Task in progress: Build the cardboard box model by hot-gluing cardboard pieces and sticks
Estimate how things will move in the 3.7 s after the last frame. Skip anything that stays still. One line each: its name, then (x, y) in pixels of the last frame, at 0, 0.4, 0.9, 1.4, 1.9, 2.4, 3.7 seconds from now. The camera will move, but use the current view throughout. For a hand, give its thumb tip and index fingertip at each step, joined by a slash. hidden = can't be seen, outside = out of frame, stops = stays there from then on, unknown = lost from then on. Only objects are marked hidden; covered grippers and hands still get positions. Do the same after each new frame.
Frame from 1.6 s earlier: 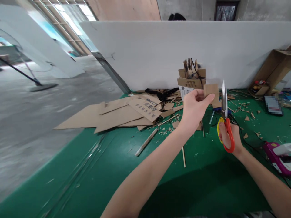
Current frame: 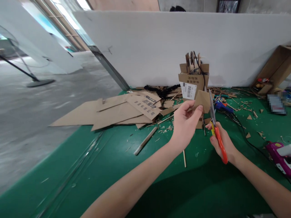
small brown cardboard piece: (202, 101) (200, 101) (200, 103) (203, 104) (204, 105) (198, 101) (197, 99)
left hand: (204, 106)/(202, 106) (202, 105)/(200, 108) (201, 106)/(201, 107) (205, 109)/(203, 114) (206, 109)/(204, 114) (199, 105)/(200, 104) (198, 102)/(198, 100)
right hand: (208, 136)/(208, 129) (204, 129)/(208, 128) (205, 129)/(209, 130) (207, 131)/(210, 128) (206, 129)/(213, 131) (208, 134)/(205, 126) (207, 133)/(207, 129)

